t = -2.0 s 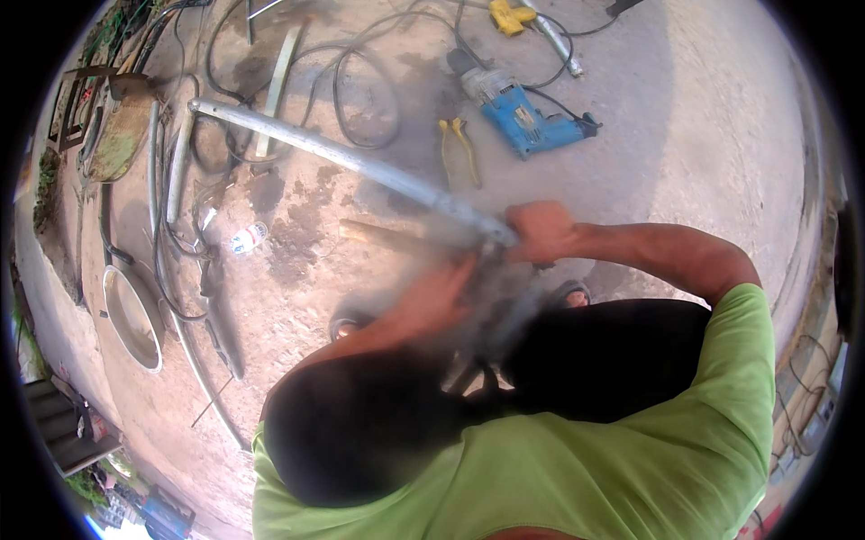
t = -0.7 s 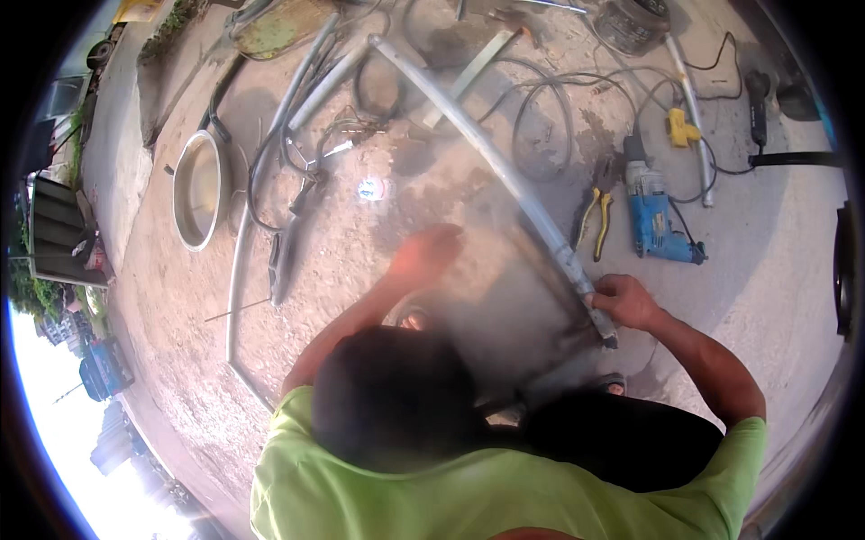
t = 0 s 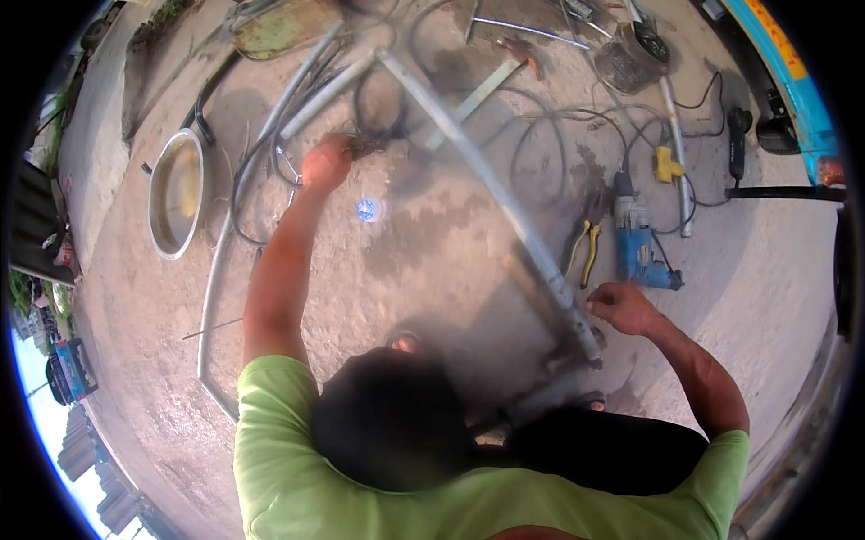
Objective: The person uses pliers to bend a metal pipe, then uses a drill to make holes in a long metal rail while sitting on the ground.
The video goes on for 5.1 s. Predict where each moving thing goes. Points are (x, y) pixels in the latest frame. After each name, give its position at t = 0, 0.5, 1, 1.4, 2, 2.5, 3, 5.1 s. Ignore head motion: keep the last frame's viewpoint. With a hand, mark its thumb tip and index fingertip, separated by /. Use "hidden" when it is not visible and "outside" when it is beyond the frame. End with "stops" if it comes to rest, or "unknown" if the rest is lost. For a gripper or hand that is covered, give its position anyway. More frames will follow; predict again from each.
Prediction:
blue electric drill: (634, 240) (634, 240) (631, 248) (632, 251) (692, 285) (551, 333) hidden (469, 298)
gold twist drill bit: hidden hidden hidden (375, 279) (425, 268) hidden hidden (457, 259)
left hand: (350, 150)/(351, 142) (360, 150)/(349, 144) (310, 178)/(306, 176) (363, 283)/(359, 279) (410, 255)/(407, 243) (538, 315)/(573, 266) (487, 317)/(503, 274) (472, 293)/(473, 246)
right hand: (592, 309)/(594, 306) (605, 297)/(606, 292) (617, 198)/(635, 193) (622, 194)/(637, 196) (714, 260)/(688, 219) (556, 344)/(513, 262) (470, 323)/(467, 264) (460, 305)/(470, 273)

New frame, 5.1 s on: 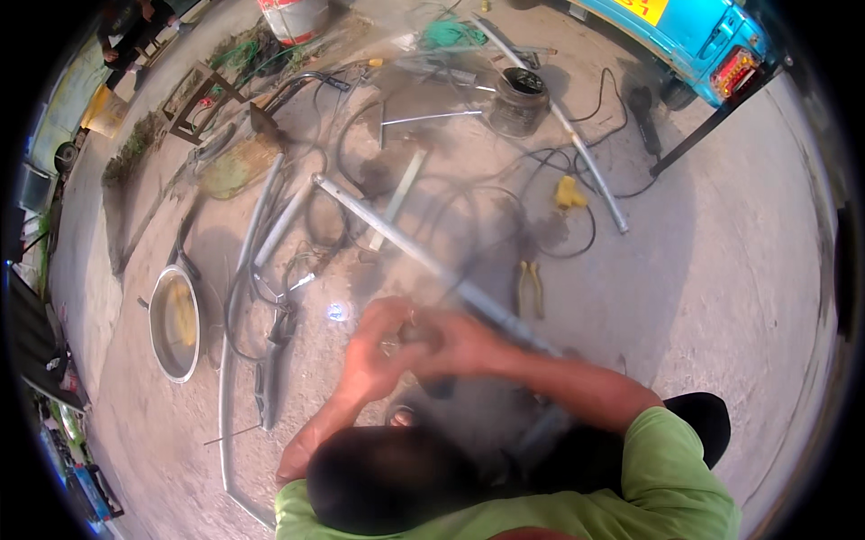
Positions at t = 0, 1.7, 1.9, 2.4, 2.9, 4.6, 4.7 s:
blue electric drill: (430, 359) (446, 361) (446, 359) (450, 353) (449, 349) (458, 355) (456, 356)
gold twist drill bit: (403, 328) hidden hidden (423, 303) (427, 302) hidden hidden
left hand: (424, 351)/(412, 314) (450, 340)/(439, 305) (445, 340)/(434, 302) (445, 334)/(433, 301) (446, 333)/(440, 301) (452, 346)/(441, 312) (448, 342)/(439, 302)
right hand: (417, 363)/(420, 337) (424, 350)/(424, 316) (423, 352)/(421, 327) (423, 351)/(429, 333) (419, 354)/(414, 327) (439, 361)/(431, 333) (441, 359)/(433, 332)

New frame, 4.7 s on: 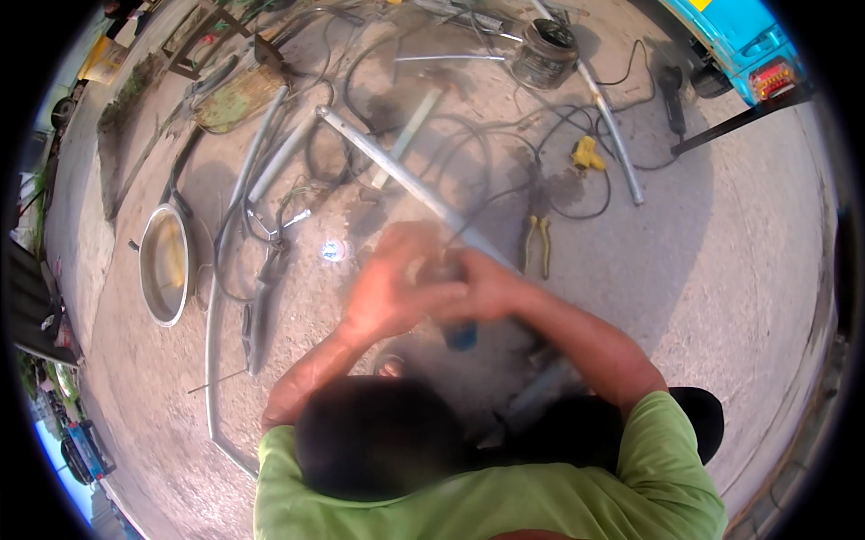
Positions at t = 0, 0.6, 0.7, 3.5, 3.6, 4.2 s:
gold twist drill bit: hidden hidden hidden (321, 270) (317, 270) (388, 249)
left hand: (448, 292)/(442, 248) (453, 301)/(442, 261) (451, 298)/(439, 257) (348, 280)/(346, 263) (347, 280)/(342, 258) (421, 274)/(410, 265)
right hand: (438, 310)/(432, 280) (437, 312)/(430, 280) (439, 310)/(433, 279) (440, 316)/(436, 301) (439, 316)/(435, 300) (433, 331)/(426, 307)

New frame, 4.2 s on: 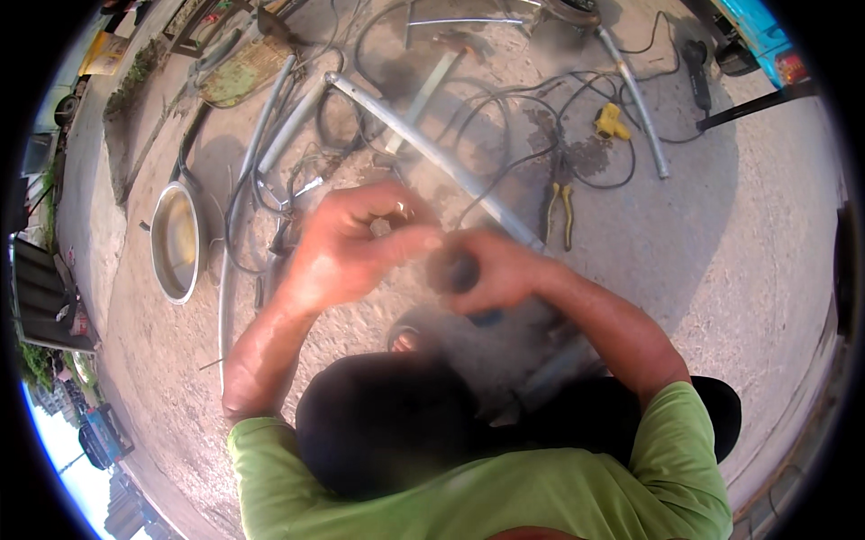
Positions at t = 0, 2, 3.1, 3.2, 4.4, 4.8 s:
blue electric drill: (469, 286) (464, 281) (474, 280) (471, 281) (462, 284) (445, 284)
gold twist drill bit: (401, 213) (445, 211) (467, 204) (464, 208) (444, 210) (433, 194)
left hand: (438, 241)/(425, 231) (462, 263)/(432, 236) (431, 208)/(406, 190) (425, 209)/(408, 195) (469, 271)/(452, 229) (466, 251)/(428, 226)
right hand: (450, 303)/(443, 277) (446, 288)/(434, 245) (457, 289)/(449, 268) (455, 289)/(448, 269) (445, 289)/(432, 251) (427, 275)/(421, 241)

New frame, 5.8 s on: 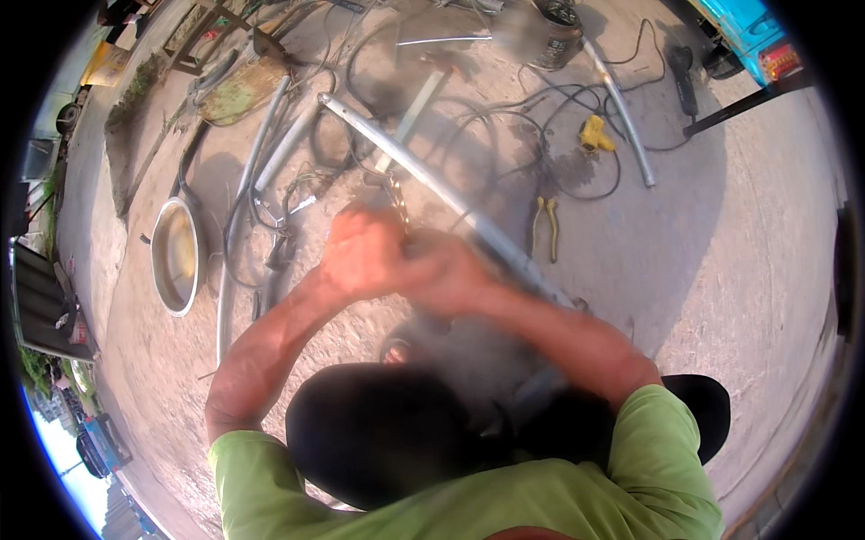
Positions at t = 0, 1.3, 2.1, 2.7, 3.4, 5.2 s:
blue electric drill: (426, 290) (448, 285) (457, 282) (424, 287) (452, 260) (412, 248)
gold twist drill bit: (399, 200) (405, 200) (408, 202) (374, 220) (465, 180) (349, 149)
left hand: (429, 254)/(391, 238) (449, 225)/(464, 232) (450, 221)/(465, 237) (444, 227)/(431, 235) (438, 219)/(438, 184) (391, 236)/(409, 230)
right hand: (393, 286)/(406, 257) (423, 302)/(431, 278) (429, 305)/(424, 277) (379, 287)/(399, 270) (424, 255)/(430, 246) (464, 289)/(458, 261)

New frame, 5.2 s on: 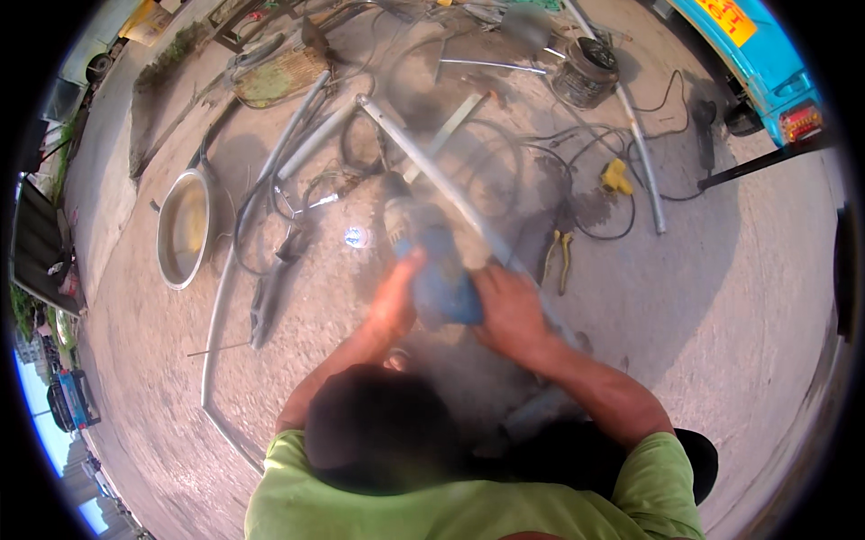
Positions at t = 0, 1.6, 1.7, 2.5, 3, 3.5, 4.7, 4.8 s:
blue electric drill: (430, 263) (621, 450) (621, 446) (622, 422) (615, 413) (620, 405) (609, 415) (609, 418)
left hand: (411, 249)/(426, 245) (608, 416)/(630, 411) (605, 410)/(628, 407) (603, 395)/(620, 397) (596, 385)/(614, 386) (594, 380)/(619, 377) (597, 375)/(609, 376) (598, 378)/(607, 383)
right hand: (475, 310)/(474, 282) (668, 491)/(664, 460) (662, 485)/(660, 454) (665, 456)/(665, 427) (655, 451)/(657, 421) (664, 434)/(665, 409) (639, 458)/(648, 437) (633, 462)/(648, 442)

